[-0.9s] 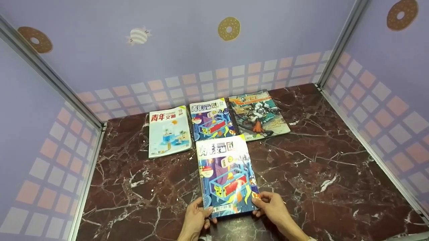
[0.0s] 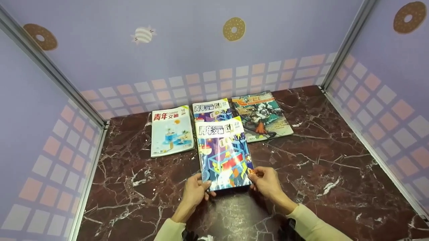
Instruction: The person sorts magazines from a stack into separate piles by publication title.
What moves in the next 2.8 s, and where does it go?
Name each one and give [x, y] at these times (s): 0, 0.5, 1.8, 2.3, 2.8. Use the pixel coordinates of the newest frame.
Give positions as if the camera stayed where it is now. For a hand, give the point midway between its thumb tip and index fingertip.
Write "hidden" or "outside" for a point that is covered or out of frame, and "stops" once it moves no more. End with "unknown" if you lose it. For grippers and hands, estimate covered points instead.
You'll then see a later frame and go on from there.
magazine with colorful blue and purple cover: [224, 153] [220, 138] [214, 121] stops
left hand: [208, 174] [205, 158] [201, 138] stops
right hand: [246, 172] [241, 153] [236, 133] stops

